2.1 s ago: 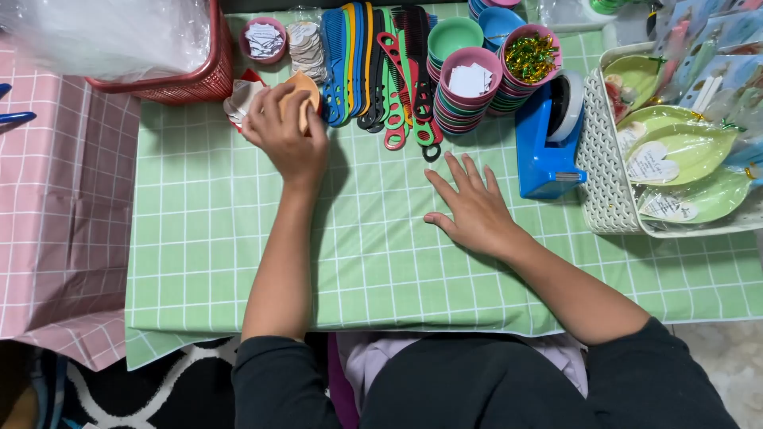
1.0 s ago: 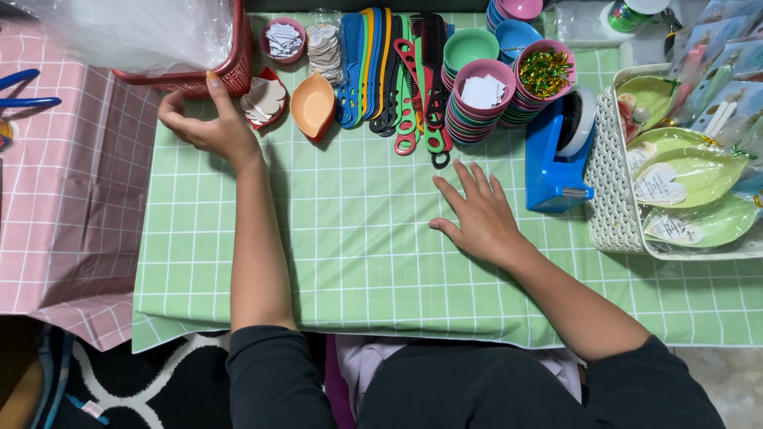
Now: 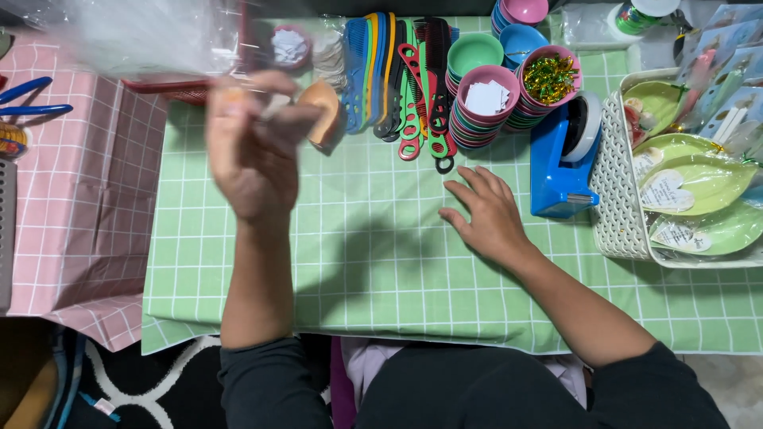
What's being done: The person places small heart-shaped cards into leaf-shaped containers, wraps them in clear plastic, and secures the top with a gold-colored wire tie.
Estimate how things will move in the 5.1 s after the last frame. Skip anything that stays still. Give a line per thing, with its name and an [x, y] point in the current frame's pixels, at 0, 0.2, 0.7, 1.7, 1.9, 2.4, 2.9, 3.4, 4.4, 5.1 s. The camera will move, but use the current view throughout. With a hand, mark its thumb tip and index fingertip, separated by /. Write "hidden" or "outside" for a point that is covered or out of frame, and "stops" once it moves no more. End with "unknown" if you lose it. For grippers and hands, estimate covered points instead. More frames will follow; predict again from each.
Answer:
orange leaf-shaped dish: [318, 111] [318, 111] [318, 111] [318, 111] [318, 111] [318, 111] [317, 107] [333, 124] [382, 180] [382, 180]
clear plastic bag: [244, 72] [431, 170] [443, 203] [436, 234] [434, 245] [428, 237] stops
left hand: [240, 109]/[255, 116] [380, 137]/[386, 142] [418, 171]/[424, 180] [442, 196]/[432, 194] [441, 201]/[432, 199] [435, 193]/[430, 185] [325, 132]/[321, 131] [359, 137]/[348, 149] [284, 115]/[269, 94] [273, 111]/[266, 92]
right hand: [443, 211]/[446, 184] [482, 175]/[462, 181] [473, 173]/[467, 175] [446, 198]/[449, 190] [442, 208]/[447, 200] [442, 209]/[447, 213] [439, 209]/[447, 216] [440, 211]/[451, 219] stops

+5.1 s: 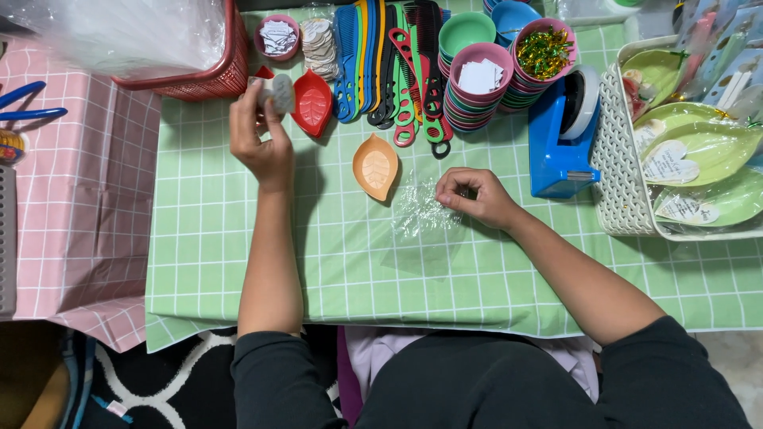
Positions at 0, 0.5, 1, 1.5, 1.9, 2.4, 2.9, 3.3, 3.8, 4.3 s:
orange leaf-shaped dish: [376, 167] [376, 167] [382, 164] [382, 165] [403, 138] [420, 154] [430, 167] [439, 171] [443, 183] [433, 204]
clear plastic bag: [423, 225] [426, 225] [425, 223] [423, 221] [425, 223] [439, 231] [449, 227] [456, 225] [441, 213] [429, 216]
white heart-shaped card: [280, 94] [381, 154] [381, 162] [381, 164] [396, 136] [417, 154] [427, 165] [435, 169] [441, 180] [432, 205]
left hand: [263, 100]/[254, 81] [371, 149]/[374, 147] [369, 149]/[375, 139] [365, 148]/[370, 140] [379, 136]/[374, 119] [404, 155]/[402, 129] [414, 164]/[417, 141] [425, 178]/[427, 141] [429, 186]/[426, 140] [424, 170]/[432, 155]
right hand: [435, 199]/[451, 207] [436, 200]/[452, 208] [436, 200]/[453, 208] [436, 195]/[449, 202] [435, 197]/[445, 203] [437, 199]/[441, 196] [447, 180]/[446, 177] [447, 170]/[452, 133] [454, 170]/[449, 137] [440, 171]/[432, 164]

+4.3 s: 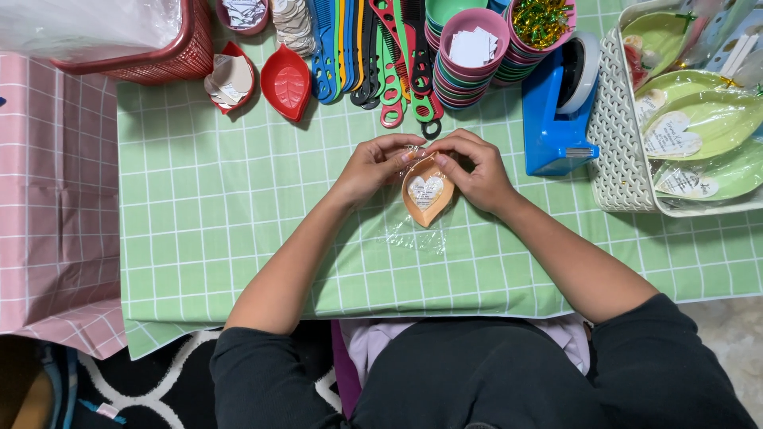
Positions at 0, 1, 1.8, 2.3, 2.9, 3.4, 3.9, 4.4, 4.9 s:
left hand: [415, 153]/[423, 137] [409, 161]/[411, 151] [409, 160]/[411, 159] [409, 160]/[410, 159] [409, 163]/[408, 158] [406, 152]/[404, 144] stops
right hand: [434, 155]/[425, 148] [566, 62]/[563, 52] outside outside outside [468, 152]/[467, 160] [431, 136]/[419, 128] [429, 140]/[418, 136] [424, 146]/[418, 143]

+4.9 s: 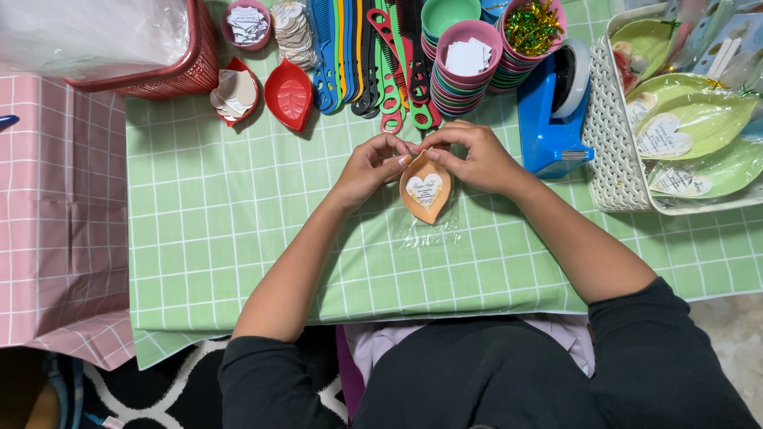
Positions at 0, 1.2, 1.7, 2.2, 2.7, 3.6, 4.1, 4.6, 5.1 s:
orange leaf-shaped dish: [426, 187] [414, 200] [414, 206] [409, 207] [406, 199] [406, 168] [439, 159] [438, 173] [438, 184]
clear plastic bag: [427, 201] [414, 202] [414, 204] [406, 201] [406, 194] [407, 167] [439, 159] [438, 172] [438, 183]
white heart-shaped card: [424, 189] [412, 201] [412, 207] [405, 210] [405, 200] [404, 169] [438, 163] [437, 179] [439, 188]
left hand: [410, 158]/[407, 152] [410, 156]/[406, 151] [409, 156]/[405, 151] [397, 145]/[395, 121] [390, 140]/[383, 112] [402, 138]/[407, 117] [438, 130]/[437, 105] [440, 137]/[433, 126] [446, 142]/[435, 129]
right hand: [426, 152]/[420, 149] [420, 159]/[421, 159] [419, 163]/[425, 160] [419, 161]/[424, 156] [422, 152]/[426, 147] [424, 146]/[422, 135] [463, 123]/[448, 114] [455, 126]/[437, 133] [455, 133]/[444, 151]

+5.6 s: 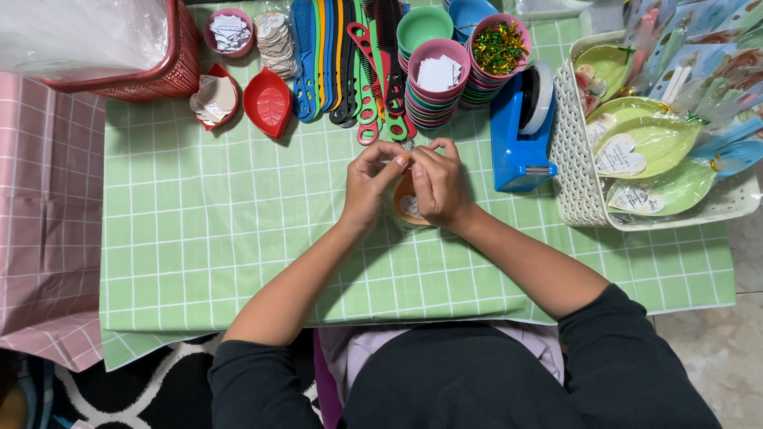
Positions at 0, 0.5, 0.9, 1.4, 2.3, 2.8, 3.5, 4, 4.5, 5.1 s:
orange leaf-shaped dish: [410, 200] [412, 201] [412, 202] [413, 207] [405, 202] [403, 206] [393, 196] [390, 189] [393, 189] [401, 196]
clear plastic bag: [410, 199] [412, 200] [412, 200] [413, 206] [403, 207] [402, 207] [393, 196] [390, 189] [394, 189] [404, 197]
white heart-shaped card: [410, 206] [413, 208] [414, 209] [415, 210] [403, 207] [398, 213] [390, 205] [389, 197] [393, 200] [400, 209]
gold wire tie: hidden hidden hidden hidden hidden hidden [441, 181] [441, 181] [434, 174] [406, 159]
left hand: [408, 154]/[407, 149] [406, 156]/[404, 149] [407, 157]/[406, 150] [401, 157]/[401, 140] [416, 163]/[409, 136] [412, 170]/[419, 174] [391, 160]/[401, 161] [383, 152]/[396, 149] [387, 150]/[395, 145] [399, 155]/[404, 146]
right hand: [414, 161]/[406, 176] [415, 157]/[405, 166] [405, 169]/[404, 171] [403, 169]/[405, 175] [410, 156]/[390, 156] [404, 169]/[382, 163] [443, 138]/[429, 147] [454, 151]/[434, 160] [440, 170]/[441, 172] [414, 148]/[414, 146]

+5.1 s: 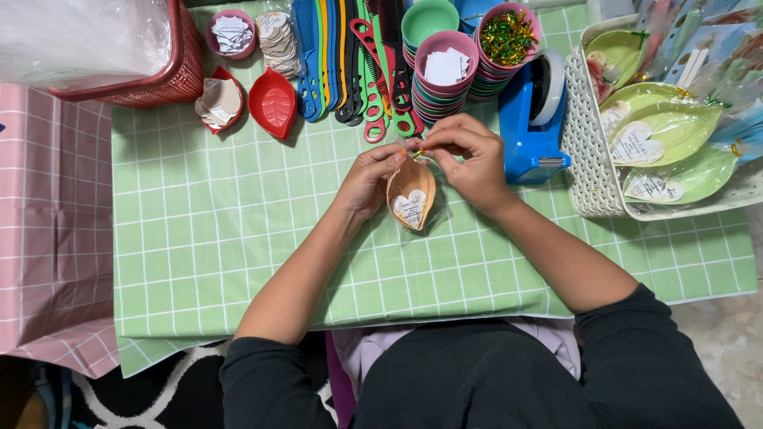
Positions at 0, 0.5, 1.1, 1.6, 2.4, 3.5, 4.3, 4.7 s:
orange leaf-shaped dish: [410, 193] [410, 195] [413, 192] [403, 208] [410, 183] [426, 183] [414, 191] [418, 196]
clear plastic bag: [412, 194] [412, 196] [413, 194] [403, 207] [409, 185] [427, 186] [415, 192] [418, 197]
white heart-shaped card: [409, 206] [408, 203] [413, 198] [398, 212] [406, 188] hidden [415, 199] hidden
gold wire tie: [416, 155] [413, 162] [409, 159] [406, 176] [416, 152] [423, 146] [419, 165] [418, 173]
left hand: [406, 151]/[412, 142] [406, 151]/[407, 142] [409, 158]/[403, 142] [417, 180]/[409, 145] [407, 153]/[404, 150] [421, 160]/[426, 146] [426, 163]/[418, 158] [430, 170]/[420, 171]
right hand: [422, 144]/[423, 141] [411, 160]/[410, 159] [412, 160]/[420, 156] [409, 187]/[408, 170] [413, 158]/[422, 149] [421, 143]/[427, 140] [420, 146]/[423, 150] [417, 144]/[427, 159]

